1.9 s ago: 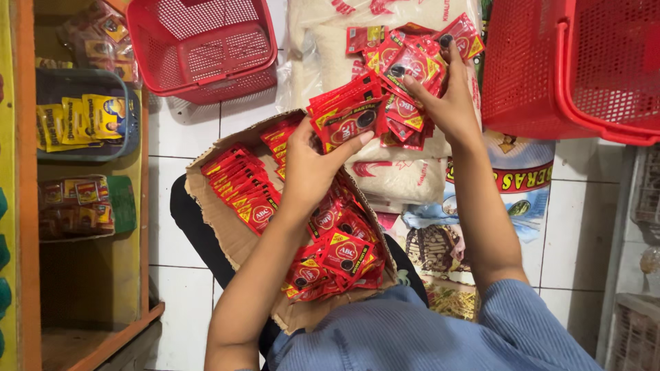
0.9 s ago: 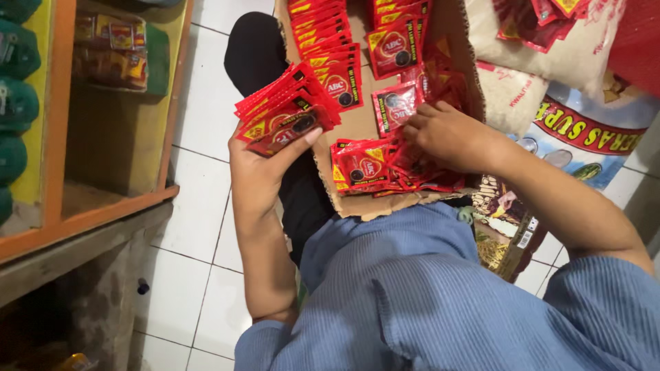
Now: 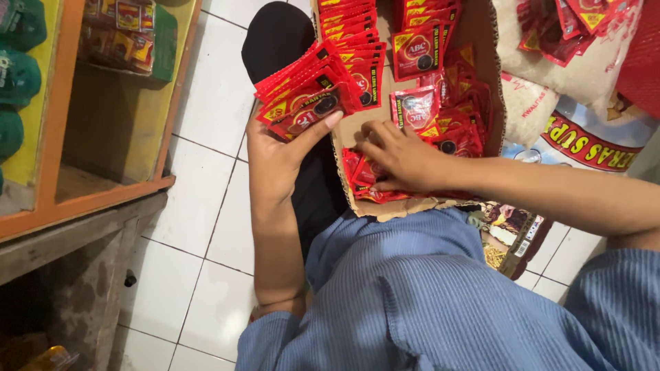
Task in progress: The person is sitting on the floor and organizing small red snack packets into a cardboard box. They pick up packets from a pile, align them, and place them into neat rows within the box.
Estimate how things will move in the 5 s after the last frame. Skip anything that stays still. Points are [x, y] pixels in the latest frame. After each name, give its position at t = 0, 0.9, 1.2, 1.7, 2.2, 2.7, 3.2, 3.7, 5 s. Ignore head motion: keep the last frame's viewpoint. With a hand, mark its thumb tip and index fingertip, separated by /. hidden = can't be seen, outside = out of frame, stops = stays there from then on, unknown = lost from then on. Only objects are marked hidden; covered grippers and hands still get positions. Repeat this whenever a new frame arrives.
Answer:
stack of red packets: [306, 93] [316, 91] [318, 89] [326, 66] outside outside outside outside outside
bunch of loose red packets: [369, 172] [379, 176] [385, 158] [421, 109] outside outside outside outside outside
left hand: [335, 119]/[313, 86] [346, 116]/[324, 83] [349, 113]/[325, 82] [355, 92]/[338, 61] [456, 16]/outside [496, 3]/outside outside [492, 0]/outside [513, 7]/outside
right hand: [378, 190]/[359, 143] [383, 191]/[376, 163] [393, 163]/[385, 142] [424, 100]/[411, 76] outside outside outside outside outside

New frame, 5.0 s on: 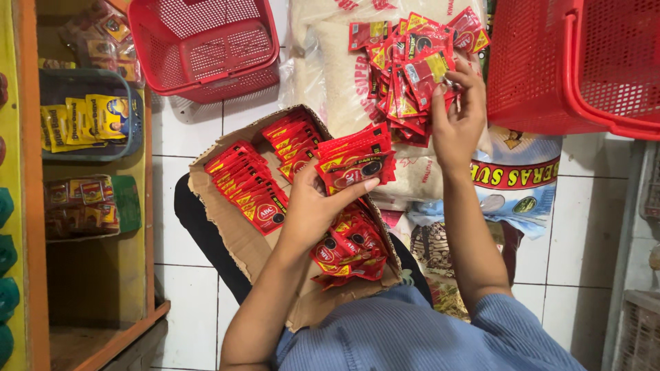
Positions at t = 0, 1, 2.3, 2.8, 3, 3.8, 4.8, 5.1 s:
stack of red packets: [355, 160] [352, 178] [293, 222] [275, 224] [282, 221] [320, 248] [286, 229] [273, 217]
bunch of loose red packets: [425, 70] [429, 88] stops
red ABC packet: hidden hidden [345, 197] [321, 217] [311, 227] [322, 253] [286, 226] hidden
left hand: [372, 183]/[363, 155] [367, 206]/[357, 175] [280, 238]/[280, 201] [263, 242]/[266, 205] [267, 242]/[270, 203] [318, 259]/[304, 226] [263, 248]/[223, 227] [278, 252]/[219, 235]
right hand: [437, 86]/[445, 72] [418, 142]/[423, 105] [356, 198]/[356, 189] [331, 232]/[338, 206] [318, 248]/[333, 198] [333, 274]/[287, 228] [316, 229]/[287, 210] [302, 209]/[282, 188]

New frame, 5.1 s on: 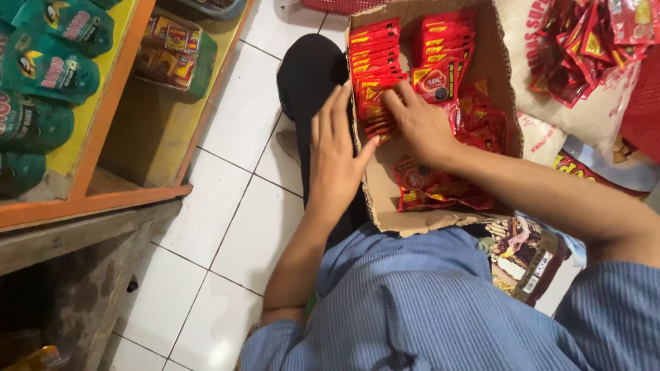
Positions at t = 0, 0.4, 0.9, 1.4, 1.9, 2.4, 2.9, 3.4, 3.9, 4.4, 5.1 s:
stack of red packets: [377, 111] [385, 106] [393, 107] [396, 107] [395, 110] [395, 109] [395, 106] [400, 104] [389, 111] stops
left hand: [377, 140]/[347, 82] [379, 135]/[384, 85] [380, 128]/[392, 99] [378, 125]/[390, 97] [373, 116]/[373, 69] [375, 136]/[376, 74] [377, 112]/[379, 67] [379, 119]/[388, 88] [379, 118]/[382, 91] [378, 118]/[380, 90] [377, 118]/[378, 94]
right hand: [391, 129]/[386, 97] [399, 126]/[404, 60] [386, 137]/[414, 73] [395, 134]/[403, 85] [389, 138]/[417, 61] [383, 136]/[411, 65] [386, 130]/[410, 66] [390, 130]/[402, 63] [381, 76]/[378, 65] [379, 71]/[382, 66] [377, 78]/[379, 70]

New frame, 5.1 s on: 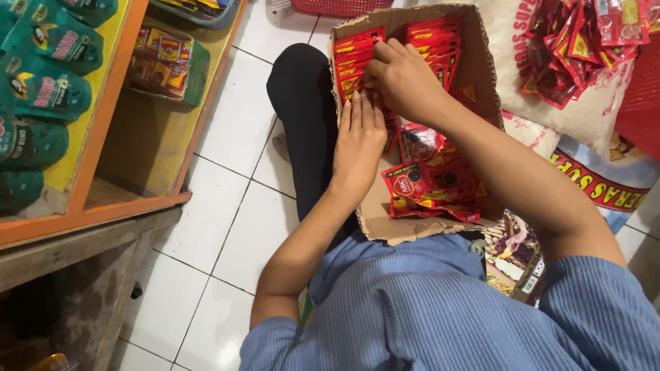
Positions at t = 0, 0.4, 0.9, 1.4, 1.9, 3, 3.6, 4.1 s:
left hand: [369, 125]/[369, 103] [363, 129]/[367, 89] [345, 120]/[339, 87] [363, 124]/[370, 77] [362, 120]/[357, 74] [349, 125]/[352, 79] [341, 151]/[335, 125] [340, 156]/[326, 122]
right hand: [368, 86]/[370, 79] [377, 88]/[378, 78] [390, 124]/[415, 95] [390, 137]/[401, 85] [376, 135]/[392, 80] [393, 70]/[394, 57] [473, 146]/[480, 121] [428, 138]/[436, 96]

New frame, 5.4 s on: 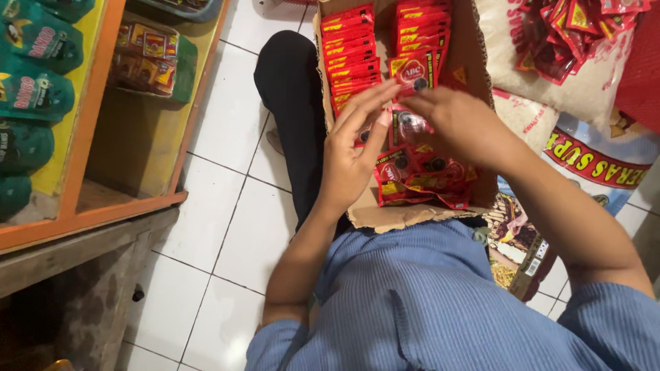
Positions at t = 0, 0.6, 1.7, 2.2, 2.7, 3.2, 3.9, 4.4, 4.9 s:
red ABC packet: [394, 167] [410, 133] [389, 101] [364, 86] [359, 87] [355, 101] hidden hidden hidden
red ABC packet: hidden hidden hidden [412, 116] [393, 92] [373, 103] [380, 114] [367, 111] hidden
red ABC packet: hidden hidden hidden hidden hidden hidden hidden [461, 60] [378, 117]
left hand: [386, 118]/[395, 91] [395, 110]/[399, 84] [365, 105]/[382, 101] [347, 106]/[351, 82] [336, 112]/[354, 97] [362, 111]/[334, 76] [370, 112]/[371, 98] [346, 111]/[358, 100] [353, 109]/[363, 104]
right hand: [420, 141]/[405, 100] [414, 131]/[413, 119] [426, 131]/[414, 99] [428, 104]/[431, 97] [422, 107]/[413, 93] [408, 139]/[410, 108] [420, 138]/[414, 123] [457, 84]/[472, 76] [376, 135]/[406, 92]

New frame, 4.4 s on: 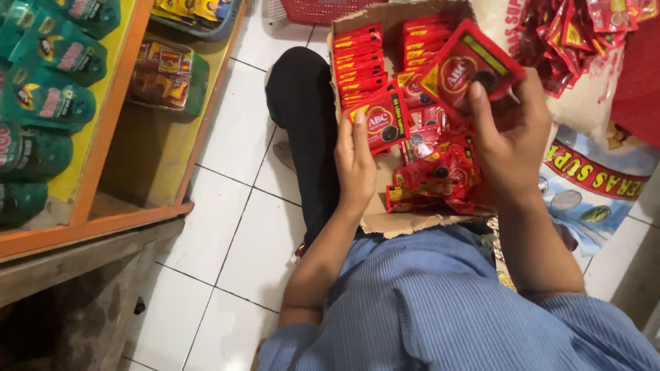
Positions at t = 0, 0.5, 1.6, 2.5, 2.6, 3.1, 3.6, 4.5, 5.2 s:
red ABC packet: [469, 72] [389, 125] [374, 140] [377, 151] [375, 148] [374, 148] [375, 151] hidden hidden
red ABC packet: hidden hidden hidden hidden hidden [440, 134] [429, 103] [371, 143] [372, 143]
left hand: [359, 119]/[370, 110] [366, 118]/[375, 114] [352, 107]/[367, 120] [359, 114]/[378, 118] [355, 112]/[378, 114] [355, 112]/[382, 109] [356, 114]/[387, 106] [350, 115]/[381, 111] [351, 111]/[384, 103]
right hand: [466, 94]/[480, 87] [388, 143]/[417, 102] [438, 135]/[432, 106] [423, 146]/[416, 128] [417, 147]/[415, 130] [440, 132]/[440, 123] [454, 108]/[448, 87] [418, 151]/[405, 133] [452, 119]/[439, 99]

